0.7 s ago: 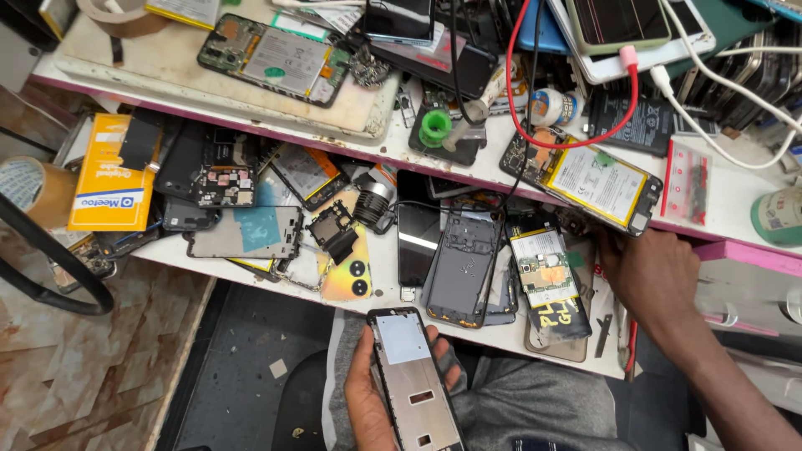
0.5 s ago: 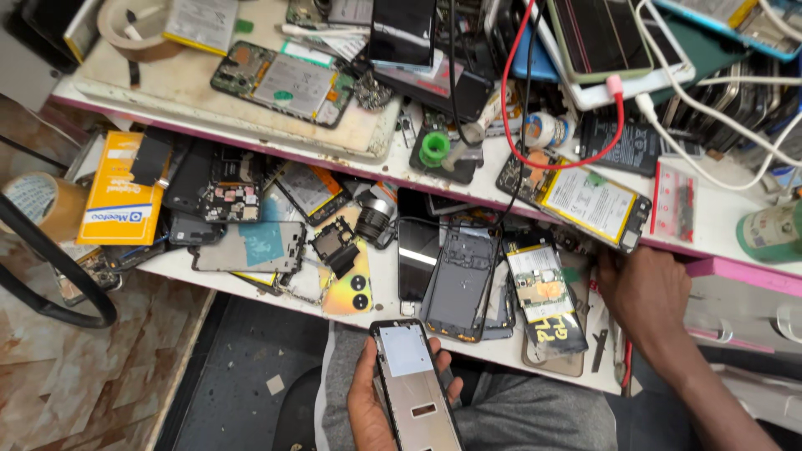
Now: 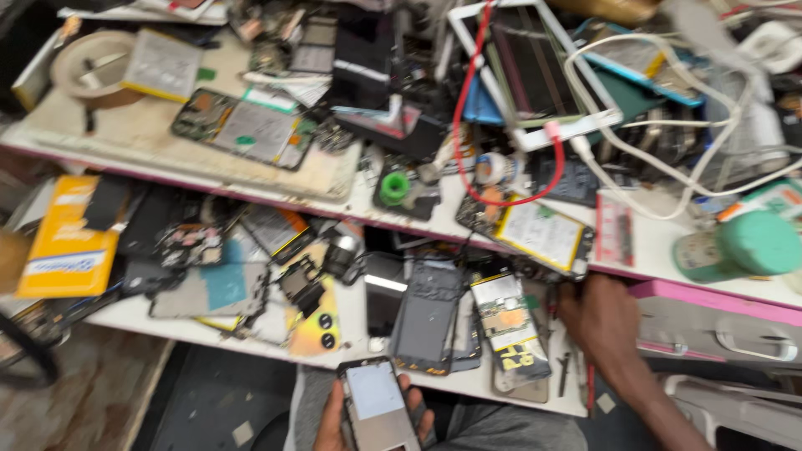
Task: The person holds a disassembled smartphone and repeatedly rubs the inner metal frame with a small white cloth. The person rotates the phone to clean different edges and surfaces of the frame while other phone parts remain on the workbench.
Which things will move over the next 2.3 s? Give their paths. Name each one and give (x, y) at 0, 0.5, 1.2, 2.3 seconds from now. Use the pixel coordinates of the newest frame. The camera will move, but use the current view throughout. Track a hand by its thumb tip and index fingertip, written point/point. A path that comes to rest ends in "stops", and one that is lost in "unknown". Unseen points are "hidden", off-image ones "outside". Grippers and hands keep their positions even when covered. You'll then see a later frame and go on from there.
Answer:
disassembled smartphone frame: (380, 411) (385, 376) (490, 407) (396, 406)
left hand: (329, 381)/(383, 369) (343, 349)/(401, 342) (435, 322)/(498, 331) (356, 378)/(404, 361)
right hand: (566, 284)/(585, 299) (592, 341)/(597, 301) (518, 436)/(508, 402) (619, 295)/(620, 254)

